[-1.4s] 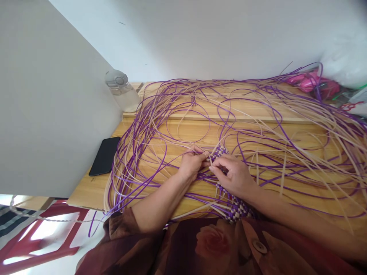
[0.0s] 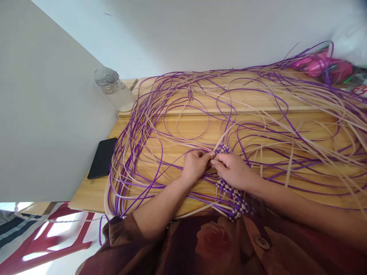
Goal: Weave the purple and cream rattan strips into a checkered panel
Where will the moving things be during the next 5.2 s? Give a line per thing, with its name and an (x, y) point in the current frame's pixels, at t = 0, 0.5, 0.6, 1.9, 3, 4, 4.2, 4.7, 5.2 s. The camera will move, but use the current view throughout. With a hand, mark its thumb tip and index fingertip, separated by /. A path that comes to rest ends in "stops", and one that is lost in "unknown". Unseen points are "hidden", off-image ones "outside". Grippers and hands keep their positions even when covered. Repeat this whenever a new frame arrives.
purple and cream checkered woven panel: (229, 189) (232, 187) (232, 183) (233, 180) (233, 183) (230, 180) stops
left hand: (215, 152)/(210, 161) (215, 147)/(212, 158) (216, 148)/(214, 156) (225, 151)/(220, 147) (225, 152)/(218, 155) (223, 145)/(217, 150) (224, 147)/(216, 155) (220, 143)/(215, 148) (217, 141)/(215, 145)
right hand: (213, 161)/(216, 169) (217, 157)/(218, 166) (219, 149)/(219, 155) (224, 139)/(218, 140) (216, 146)/(209, 146) (223, 138)/(228, 135) (215, 145)/(214, 140) (213, 132)/(213, 131) (221, 146)/(220, 147)

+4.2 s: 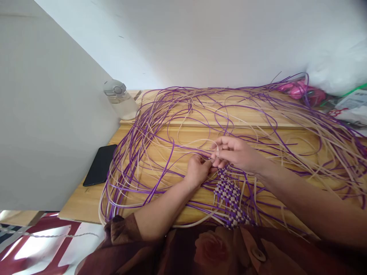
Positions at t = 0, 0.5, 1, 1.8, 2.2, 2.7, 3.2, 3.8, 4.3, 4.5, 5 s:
left hand: (222, 158)/(215, 165) (219, 154)/(214, 158) (216, 152)/(214, 156) (219, 154)/(213, 156) (215, 153)/(211, 156) (220, 158)/(218, 161) (218, 155)/(214, 161) (217, 154)/(210, 159) (217, 155)/(209, 159) (216, 153)/(209, 159) (216, 157)/(209, 160)
right hand: (214, 156)/(213, 151) (211, 144)/(211, 142) (219, 157)/(219, 158) (217, 161)/(222, 170) (219, 158)/(223, 167) (220, 157)/(224, 167) (214, 165)/(222, 173) (217, 187)/(221, 187) (221, 152)/(224, 156) (217, 151)/(221, 154) (224, 161)/(225, 159)

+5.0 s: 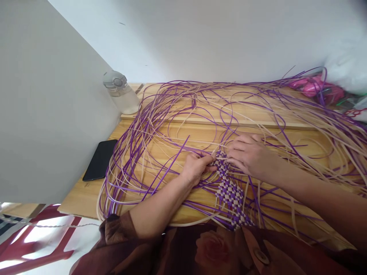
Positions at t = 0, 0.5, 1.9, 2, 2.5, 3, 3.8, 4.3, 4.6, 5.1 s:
left hand: (219, 157)/(212, 159) (222, 156)/(215, 158) (220, 157)/(213, 159) (220, 157)/(212, 160) (220, 156)/(212, 160) (222, 156)/(212, 159) (223, 158)/(216, 155) (219, 154)/(213, 152) (218, 153)/(215, 152) (217, 153)/(215, 154)
right hand: (228, 161)/(229, 159) (218, 155)/(218, 160) (205, 148)/(210, 154) (201, 146)/(209, 154) unknown

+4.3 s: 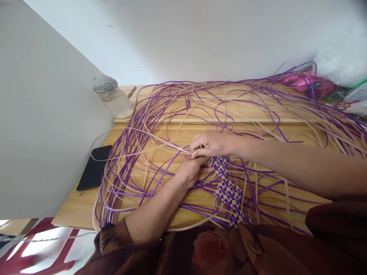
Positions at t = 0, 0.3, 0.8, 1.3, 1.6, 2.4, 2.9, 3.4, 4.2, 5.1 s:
purple and cream checkered woven panel: (228, 191) (227, 190) (227, 192) (226, 192) (226, 193) (226, 192) (226, 193) (227, 198) (226, 201) (227, 203)
long cream rattan strip: (172, 145) (172, 145) (172, 145) (172, 145) (171, 145) (170, 144) (175, 138) hidden hidden hidden
left hand: (213, 155)/(208, 153) (212, 154)/(210, 154) (211, 154)/(210, 155) (209, 155)/(209, 157) (212, 154)/(212, 157) (210, 152)/(208, 160) (213, 154)/(206, 157) (213, 155)/(208, 158) (210, 154)/(207, 160) (213, 155)/(206, 165)
right hand: (192, 156)/(199, 159) (195, 145)/(196, 148) (218, 148)/(209, 152) (217, 154)/(215, 158) (214, 152)/(216, 156) (213, 154)/(210, 155) (213, 155)/(212, 157) (216, 169)/(213, 167) (208, 176)/(207, 178) (204, 174)/(207, 180)

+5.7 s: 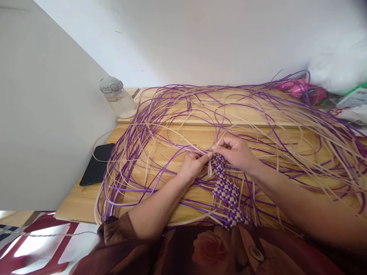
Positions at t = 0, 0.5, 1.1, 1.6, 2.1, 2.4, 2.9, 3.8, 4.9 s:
right hand: (213, 144)/(218, 148) (225, 137)/(222, 140) (218, 147)/(216, 150) (213, 150)/(211, 153) (210, 149)/(206, 152) (215, 149)/(210, 151) (210, 147)/(211, 149) (208, 151)/(213, 151) (223, 146)/(221, 135)

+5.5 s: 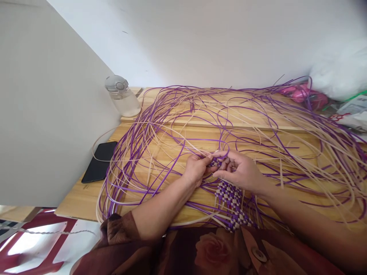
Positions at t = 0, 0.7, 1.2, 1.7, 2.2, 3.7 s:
left hand: (217, 155)/(212, 157) (221, 157)/(218, 162) (218, 155)/(213, 164) (218, 156)/(213, 164) (219, 155)/(212, 160) (221, 158)/(213, 158)
right hand: (216, 169)/(215, 156) (221, 163)/(224, 166) (219, 179)/(223, 177) (221, 173)/(217, 171) (219, 153)/(218, 155) (220, 156)/(221, 151)

